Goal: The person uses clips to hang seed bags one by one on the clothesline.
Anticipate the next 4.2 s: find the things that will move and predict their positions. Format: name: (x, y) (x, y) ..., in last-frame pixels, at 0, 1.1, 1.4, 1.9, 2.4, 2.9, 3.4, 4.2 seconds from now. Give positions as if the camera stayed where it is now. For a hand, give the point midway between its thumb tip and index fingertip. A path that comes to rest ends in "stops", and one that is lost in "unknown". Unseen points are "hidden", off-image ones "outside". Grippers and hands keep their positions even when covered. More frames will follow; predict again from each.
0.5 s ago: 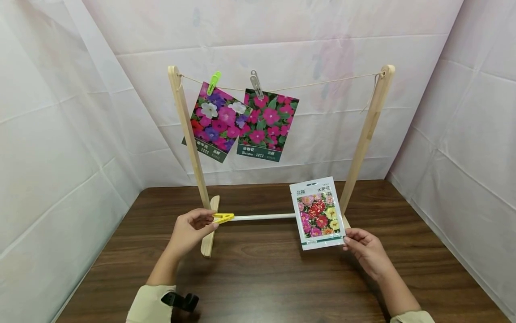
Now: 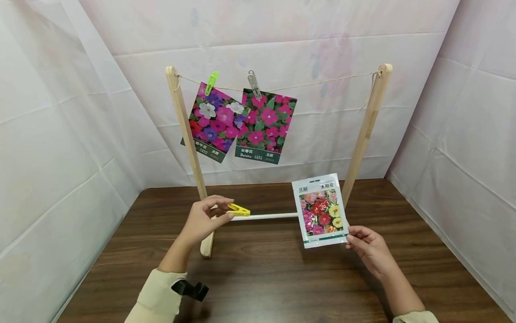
yellow clothespin: (239, 211) (273, 190) (279, 182) (286, 167) (293, 154) (295, 143) (298, 129) (304, 102)
white seed bag with multicolored flowers: (321, 211) (331, 202) (333, 198) (332, 196) (333, 188) (333, 182) (336, 172) (332, 162)
left hand: (226, 210) (264, 187) (270, 179) (277, 166) (285, 151) (289, 139) (292, 122) (298, 97)
right hand: (342, 235) (352, 228) (353, 225) (354, 221) (356, 214) (356, 207) (358, 199) (354, 190)

